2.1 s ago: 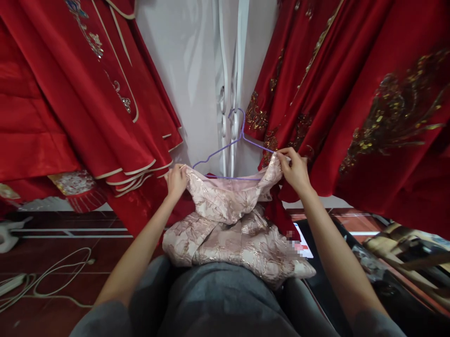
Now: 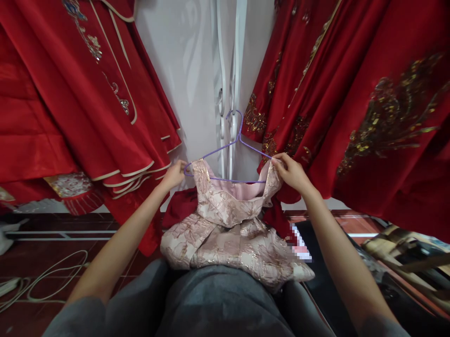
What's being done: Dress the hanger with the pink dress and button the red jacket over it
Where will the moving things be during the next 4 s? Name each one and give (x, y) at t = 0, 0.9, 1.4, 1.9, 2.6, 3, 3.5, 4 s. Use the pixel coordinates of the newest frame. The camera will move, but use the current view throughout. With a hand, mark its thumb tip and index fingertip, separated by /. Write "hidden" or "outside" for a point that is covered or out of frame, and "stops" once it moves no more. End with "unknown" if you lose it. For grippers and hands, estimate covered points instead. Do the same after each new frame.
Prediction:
pink brocade dress: (231, 227) (232, 228) (220, 253) stops
red jacket: (187, 203) (224, 172) (227, 173) (234, 170) (236, 169) (237, 171) (234, 171) (231, 185)
left hand: (190, 172)/(192, 169) (202, 161)/(201, 159) (206, 162)/(204, 160) (199, 167)/(203, 160) (172, 160)/(177, 153) (188, 175)/(188, 170) (199, 167)/(196, 167) (228, 186)/(228, 177)
right hand: (273, 162)/(272, 161) (259, 156)/(260, 175) (254, 158)/(255, 184) (259, 165)/(262, 161) (308, 164)/(299, 158) (304, 183)/(302, 170) (269, 178)/(271, 181) (248, 187)/(255, 178)

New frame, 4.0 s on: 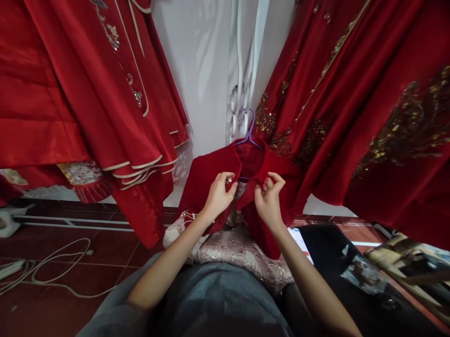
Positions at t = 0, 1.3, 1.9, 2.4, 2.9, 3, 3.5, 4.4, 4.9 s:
left hand: (236, 184)/(236, 175) (246, 187)/(244, 186) (247, 188)/(244, 187) (248, 186)/(246, 187) (243, 185)/(246, 185) (240, 189)/(245, 186) (243, 206)/(248, 206) (221, 201)/(225, 201) (226, 201)/(225, 194)
right hand: (257, 186)/(264, 177) (253, 186)/(252, 178) (251, 187)/(251, 177) (251, 187)/(253, 177) (246, 197)/(248, 172) (242, 205)/(245, 173) (272, 202)/(263, 181) (229, 208)/(235, 202) (233, 200)/(234, 200)

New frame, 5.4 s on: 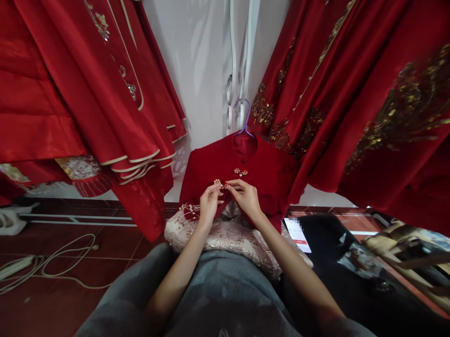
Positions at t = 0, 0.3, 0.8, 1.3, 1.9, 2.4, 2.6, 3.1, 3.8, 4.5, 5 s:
left hand: (218, 189)/(219, 185) (218, 189)/(219, 185) (222, 189)/(220, 185) (216, 189)/(216, 185) (219, 209)/(218, 208) (198, 199)/(198, 196) (210, 212)/(213, 208) (218, 221)/(220, 215) (217, 216)/(220, 214) (215, 216)/(218, 213) (206, 201)/(206, 199)
right hand: (229, 187)/(226, 185) (228, 186)/(225, 183) (226, 185)/(223, 183) (228, 188)/(224, 184) (238, 219)/(240, 213) (248, 212)/(249, 207) (255, 202)/(256, 200) (226, 213)/(219, 213) (225, 210)/(220, 209) (223, 210)/(218, 211) (240, 196)/(239, 196)

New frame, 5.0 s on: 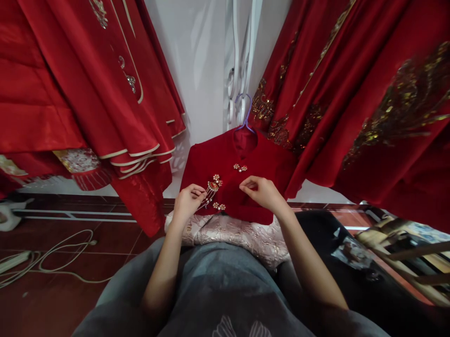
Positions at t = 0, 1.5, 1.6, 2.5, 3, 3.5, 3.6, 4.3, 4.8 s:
left hand: (207, 195)/(206, 193) (213, 180)/(213, 178) (213, 179)/(213, 176) (226, 179)/(224, 180) (243, 167)/(240, 165) (243, 171)/(242, 166) (244, 171)/(245, 167) (241, 164)/(240, 165) (243, 163)/(242, 161)
right hand: (240, 189)/(239, 189) (248, 207)/(245, 205) (251, 205)/(248, 203) (246, 206)/(243, 204) (258, 216)/(254, 211) (266, 205)/(264, 208) (267, 203)/(264, 206) (261, 187)/(256, 190) (265, 161)/(257, 158)

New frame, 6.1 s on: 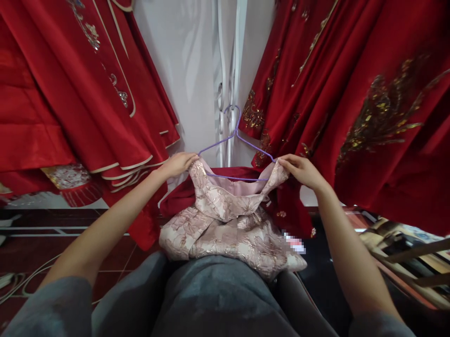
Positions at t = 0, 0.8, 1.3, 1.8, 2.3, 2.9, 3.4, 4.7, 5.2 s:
red jacket: (236, 175) (236, 175) (236, 175) (236, 175) (236, 175) (236, 175) (236, 175) (182, 196) (220, 167)
left hand: (198, 160)/(197, 164) (208, 183)/(204, 190) (244, 192)/(241, 194) (239, 194)/(237, 200) (240, 195)/(238, 199) (249, 191)/(247, 196) (178, 169)/(178, 170) (201, 156)/(199, 156) (203, 159)/(196, 158)
right hand: (279, 162)/(274, 162) (280, 180)/(277, 182) (297, 168)/(294, 168) (303, 178)/(300, 178) (301, 173)/(299, 173) (268, 153)/(266, 153) (270, 152)/(270, 153) (270, 153)/(271, 155) (268, 143)/(272, 159)

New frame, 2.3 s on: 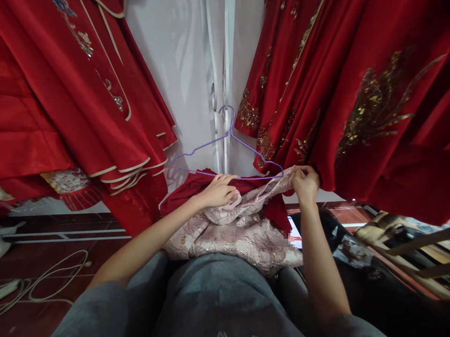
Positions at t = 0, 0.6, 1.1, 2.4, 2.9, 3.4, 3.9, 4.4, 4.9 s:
pink brocade dress: (232, 227) (232, 227) (224, 219) stops
red jacket: (197, 187) (197, 187) (197, 187) (180, 196) (216, 166) (216, 164) (227, 162) (230, 166) (228, 183)
left hand: (237, 192)/(235, 197) (245, 189)/(244, 194) (176, 169)/(175, 171) (198, 156)/(196, 156) (198, 159)/(192, 158) (194, 154)/(190, 152) (182, 144)/(180, 144) (189, 164)/(181, 161) (227, 176)/(222, 175)
right hand: (297, 168)/(295, 169) (263, 150)/(261, 150) (265, 149)/(265, 151) (265, 150)/(266, 152) (262, 140)/(268, 156) (237, 152)/(241, 162) (292, 148)/(284, 144) (296, 168)/(291, 166) (229, 190)/(230, 178)

